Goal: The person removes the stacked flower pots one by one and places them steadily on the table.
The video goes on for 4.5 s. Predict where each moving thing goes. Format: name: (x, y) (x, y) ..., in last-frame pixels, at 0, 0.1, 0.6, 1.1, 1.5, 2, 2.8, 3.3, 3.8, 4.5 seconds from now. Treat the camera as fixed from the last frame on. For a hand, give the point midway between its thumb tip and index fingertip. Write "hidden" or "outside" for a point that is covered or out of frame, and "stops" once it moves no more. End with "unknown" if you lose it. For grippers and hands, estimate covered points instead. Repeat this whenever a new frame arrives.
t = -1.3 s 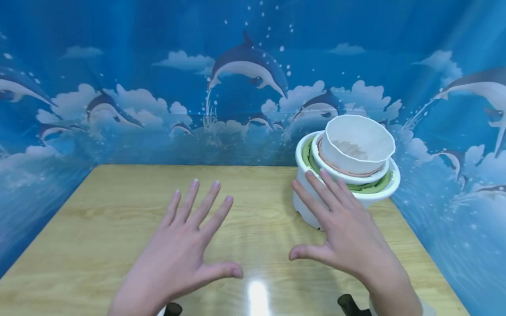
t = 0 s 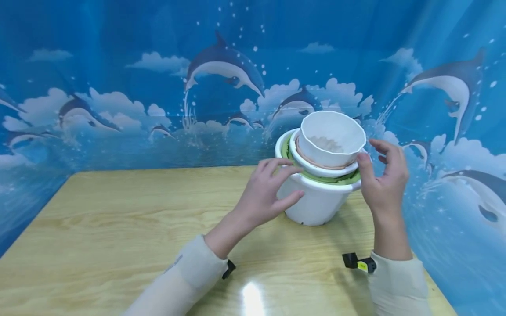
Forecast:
small white faceted pot: (331, 143) (331, 143) (331, 143) (329, 143) (316, 146) (294, 151) (258, 162) (237, 171) (229, 174) (222, 176)
peach faceted pot: (324, 166) (324, 166) (324, 166) (322, 167) (306, 172) (287, 179) (256, 194) (236, 205) (229, 210) (223, 214)
medium white round pot: (323, 172) (323, 172) (323, 172) (320, 173) (306, 178) (286, 185) (254, 199) (236, 211) (229, 217) (224, 220)
smaller green round pot: (323, 179) (323, 179) (323, 179) (320, 181) (307, 185) (284, 192) (251, 207) (232, 218) (226, 224) (224, 227)
larger green round pot: (326, 183) (326, 183) (326, 183) (322, 184) (307, 190) (283, 198) (249, 213) (231, 225) (226, 231) (224, 235)
large white round pot: (316, 193) (316, 193) (318, 194) (315, 195) (303, 200) (285, 208) (254, 224) (237, 236) (230, 243) (227, 247)
left hand: (303, 181) (307, 182) (313, 187) (311, 186) (297, 188) (275, 197) (237, 213) (211, 226) (204, 236) (213, 248)
right hand: (366, 145) (366, 146) (348, 175) (345, 179) (332, 182) (311, 191) (274, 214) (246, 236) (254, 232) (242, 238)

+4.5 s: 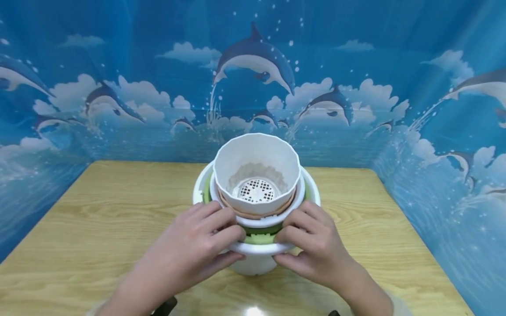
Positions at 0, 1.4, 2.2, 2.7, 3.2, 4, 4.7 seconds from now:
small white faceted pot: (257, 176) (247, 173) (250, 172) (251, 173) (251, 173) (255, 167) (271, 152)
peach faceted pot: (255, 216) (241, 212) stops
left hand: (243, 251) (222, 247) stops
right hand: (275, 244) (262, 202) (270, 197) (267, 201) (267, 201) (271, 199) (293, 195)

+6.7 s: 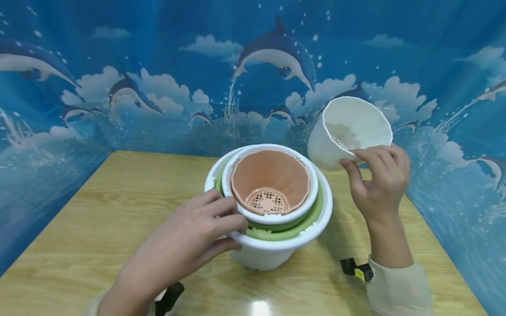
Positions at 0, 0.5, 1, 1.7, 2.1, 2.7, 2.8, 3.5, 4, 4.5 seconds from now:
small white faceted pot: (349, 133) (351, 143) (354, 154) (359, 165) (368, 169) (372, 173) (373, 172) (381, 171) stops
right hand: (349, 154) (349, 157) (352, 161) (355, 167) (362, 169) (366, 173) (367, 174) (376, 175) (356, 152) (286, 214)

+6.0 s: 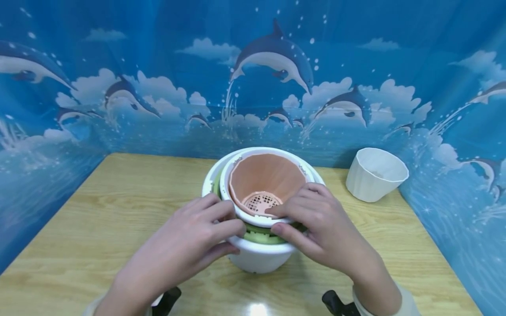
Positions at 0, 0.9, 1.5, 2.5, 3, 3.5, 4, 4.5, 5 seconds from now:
peach faceted pot: (267, 185) (269, 183) (276, 174) (302, 145) (325, 133) (354, 121) (352, 122) (344, 133) (343, 140)
right hand: (269, 223) (269, 219) (280, 215) (319, 190) (346, 183) (364, 165) (360, 161) (347, 158) (343, 160)

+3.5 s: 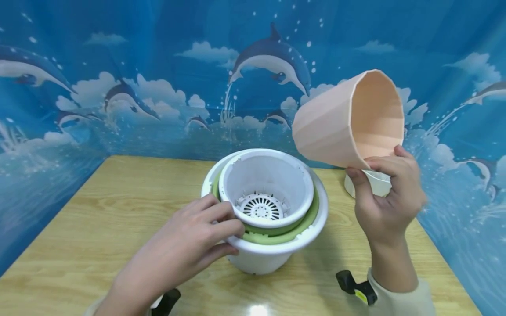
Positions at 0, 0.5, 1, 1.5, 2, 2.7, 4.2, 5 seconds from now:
peach faceted pot: (349, 122) (345, 121) (340, 132) (339, 140) (332, 156) (330, 170) (335, 169) (335, 163)
right hand: (360, 165) (357, 161) (344, 159) (341, 161) (331, 169) (328, 181) (332, 177) (314, 168)

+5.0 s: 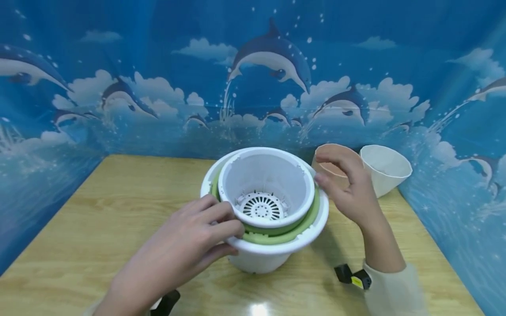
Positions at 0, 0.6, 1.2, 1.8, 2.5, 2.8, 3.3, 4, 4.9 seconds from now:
medium white round pot: (266, 188) (265, 188) (266, 187) (266, 186) (266, 184) (268, 181) (281, 169) (328, 128) (345, 123)
smaller green round pot: (266, 231) (266, 231) (266, 231) (266, 231) (266, 231) (266, 231) (266, 231) (266, 231) (251, 197)
larger green round pot: (266, 240) (266, 240) (266, 240) (266, 240) (266, 240) (266, 240) (266, 240) (266, 240) (253, 241)
large white round pot: (263, 251) (263, 251) (263, 251) (263, 251) (263, 251) (263, 251) (263, 251) (263, 251) (251, 252)
right hand: (315, 168) (286, 221) (285, 217) (287, 215) (290, 208) (293, 207) (312, 205) (363, 178) (359, 159)

